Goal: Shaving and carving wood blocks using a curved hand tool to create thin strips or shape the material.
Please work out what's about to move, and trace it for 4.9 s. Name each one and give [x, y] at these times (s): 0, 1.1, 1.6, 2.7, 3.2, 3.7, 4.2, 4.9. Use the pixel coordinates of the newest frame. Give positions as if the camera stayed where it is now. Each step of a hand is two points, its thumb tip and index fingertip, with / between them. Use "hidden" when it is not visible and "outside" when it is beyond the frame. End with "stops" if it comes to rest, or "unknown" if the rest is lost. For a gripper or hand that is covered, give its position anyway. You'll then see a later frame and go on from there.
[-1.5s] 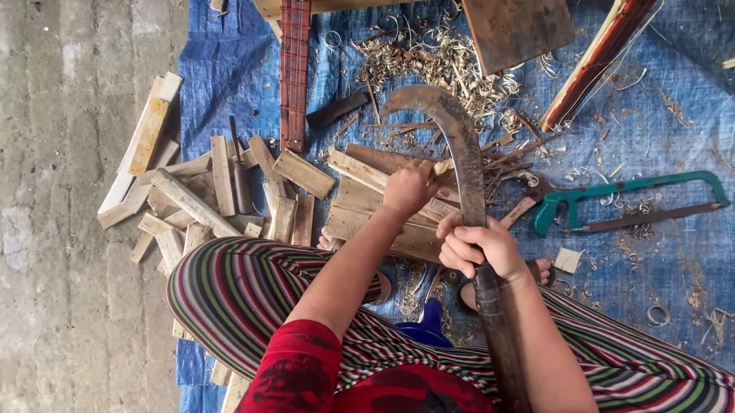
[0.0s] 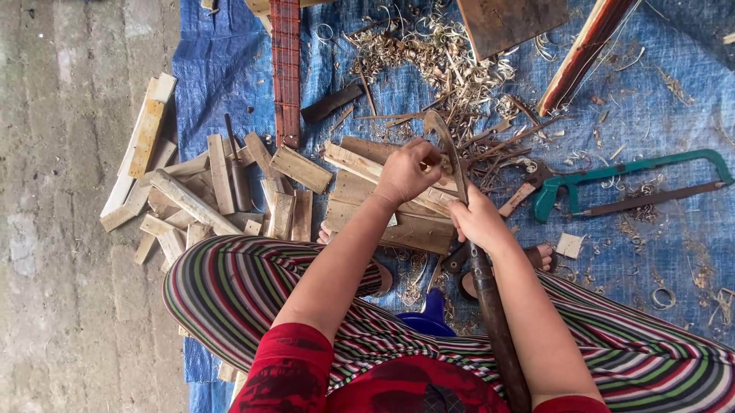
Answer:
curved billhook knife with long dark handle: [474, 235] [506, 232] [472, 240] [474, 240] [473, 244] [471, 243] [485, 234] [517, 257]
short pale wood block: [436, 171] [442, 165] [436, 163] [440, 163] [437, 169] [435, 163] [435, 155] [396, 156]
left hand: [442, 170]/[436, 160] [440, 162]/[432, 161] [439, 161]/[432, 159] [433, 171]/[435, 154] [439, 171]/[430, 161] [441, 173]/[434, 156] [440, 168]/[428, 163] [420, 166]/[398, 146]
right hand: [454, 204]/[458, 180] [483, 199]/[471, 210] [452, 196]/[456, 214] [451, 201]/[442, 208] [444, 199]/[455, 209] [438, 204]/[447, 235] [468, 217]/[439, 195] [508, 259]/[482, 214]

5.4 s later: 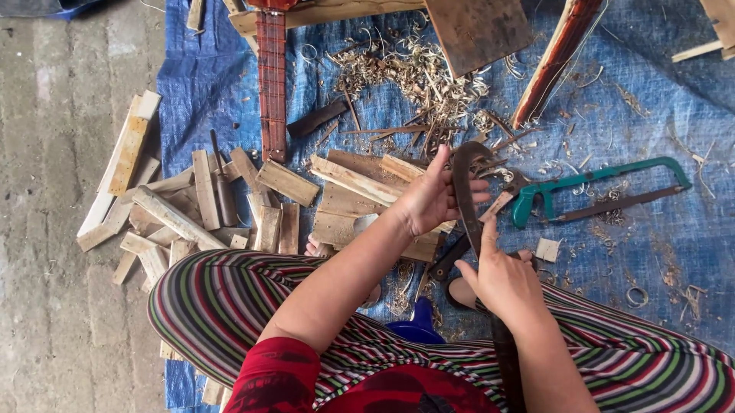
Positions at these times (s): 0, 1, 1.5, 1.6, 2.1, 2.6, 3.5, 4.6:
curved billhook knife with long dark handle: [482, 262] [498, 268] [493, 268] [494, 269] [508, 256] [501, 253] [483, 241] [471, 244]
left hand: [439, 142]/[475, 174] [494, 218]/[491, 209] [489, 207]/[491, 198] [489, 204]/[491, 197] [504, 218]/[507, 213] [482, 190]/[478, 218] [222, 209]/[221, 208] [212, 247]/[186, 243]
right hand: [462, 261]/[494, 217] [479, 273]/[495, 233] [483, 280]/[497, 236] [483, 280]/[495, 236] [501, 272]/[526, 215] [491, 268]/[512, 205] [473, 255]/[490, 210] [461, 258]/[474, 215]

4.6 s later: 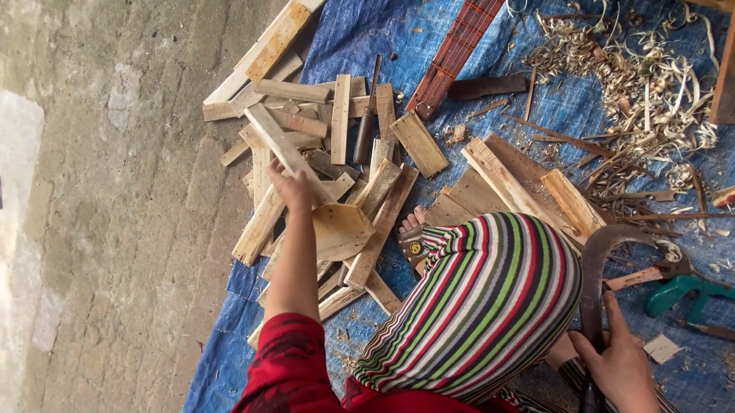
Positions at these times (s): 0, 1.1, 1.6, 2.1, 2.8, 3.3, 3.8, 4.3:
curved billhook knife with long dark handle: [593, 327] [597, 317] [595, 312] [593, 315] [586, 323] [593, 344] [604, 341] [603, 341]
long pale wood plank: [287, 155] [262, 190] stops
left hand: [301, 173]/[280, 158] [321, 138]/[318, 131] [291, 138]/[290, 138] [310, 144]/[306, 130] [295, 119]/[287, 100] [307, 113]/[301, 116] [299, 126]/[284, 127] [310, 145]/[287, 144]
right hand: [573, 335]/[612, 296] [579, 337]/[611, 290] [572, 329]/[601, 282] [574, 330]/[604, 287] [572, 337]/[603, 294] [581, 330]/[600, 290] [603, 316]/[613, 276] [601, 317]/[614, 279]

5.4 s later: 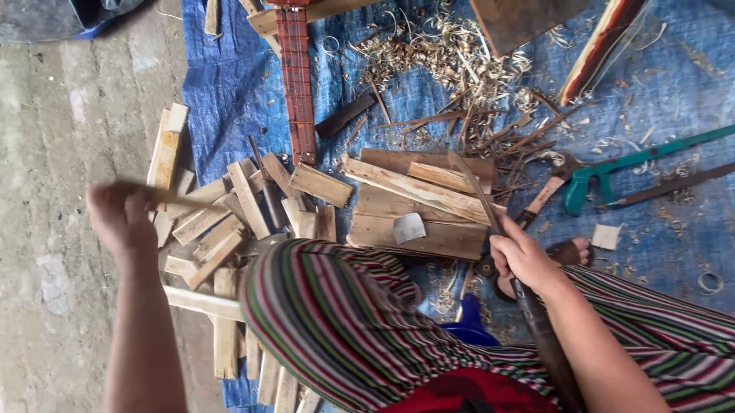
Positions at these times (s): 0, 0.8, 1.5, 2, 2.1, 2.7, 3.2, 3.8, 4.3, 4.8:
curved billhook knife with long dark handle: [511, 266] [519, 255] [500, 247] [496, 253] [494, 252] [526, 233] [493, 246] [492, 254] [507, 245] [490, 252]
thin flat wood strip: [172, 198] [456, 159] [451, 159] [453, 156] [453, 156] [450, 155] [451, 155] [446, 157] stops
left hand: [136, 196]/[123, 186] [444, 161]/[433, 152] [440, 162]/[432, 156] [440, 162]/[432, 161] [438, 163]/[431, 160] [438, 158]/[431, 158] [437, 158]/[433, 158] [431, 152]/[422, 151] stops
right hand: [497, 240]/[487, 207] [505, 222]/[498, 216] [482, 205]/[463, 217] [475, 204]/[479, 204] [474, 201]/[475, 200] [497, 202]/[487, 196] [469, 202]/[472, 216] [473, 203]/[474, 216] [479, 203]/[478, 219] [467, 206]/[476, 217]

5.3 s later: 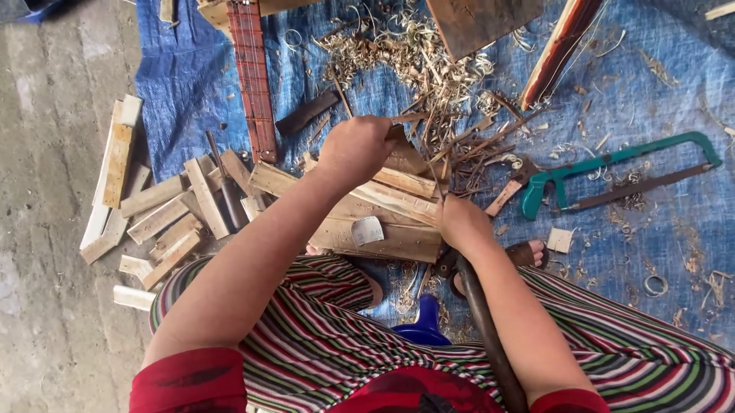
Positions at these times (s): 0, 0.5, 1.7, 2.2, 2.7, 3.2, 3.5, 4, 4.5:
curved billhook knife with long dark handle: [458, 250] [465, 247] [454, 246] [473, 240] [456, 246] [458, 248] [451, 246] [451, 252] [456, 254]
left hand: [390, 145]/[381, 141] [390, 144]/[379, 147] [392, 151]/[383, 149] [394, 152]/[382, 150] [393, 153]/[383, 149] [397, 150]/[388, 148] [406, 156]/[384, 149] [409, 137]/[371, 139] [405, 154]/[393, 129]
right hand: [441, 200]/[448, 210] [440, 208]/[440, 211] [433, 209]/[425, 216] [445, 212]/[436, 209] [433, 208]/[420, 212] [436, 202]/[447, 219] [433, 201]/[438, 220] [432, 196]/[436, 214] [432, 206]/[435, 212]

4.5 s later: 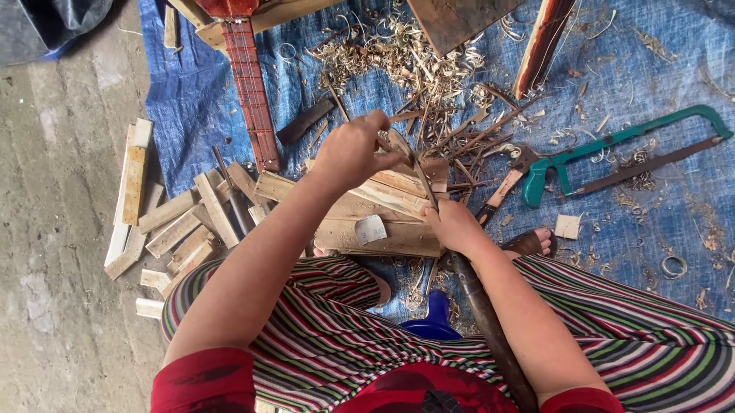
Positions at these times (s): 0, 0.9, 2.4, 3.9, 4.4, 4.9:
curved billhook knife with long dark handle: [457, 252] [451, 247] [471, 249] [459, 246] [443, 258] [461, 246]
thin flat wood strip: [388, 147] [391, 149] [393, 144] [369, 202] [376, 201] [406, 171]
left hand: [396, 156]/[382, 133] [405, 153]/[380, 149] [383, 141]/[386, 120] [408, 170]/[404, 167] [398, 184]/[400, 192] [412, 175]/[413, 161]
right hand: [429, 206]/[433, 212] [429, 202]/[436, 219] [450, 202]/[439, 210] [432, 225]/[446, 173] [417, 233]/[425, 176] [437, 208]/[444, 168]

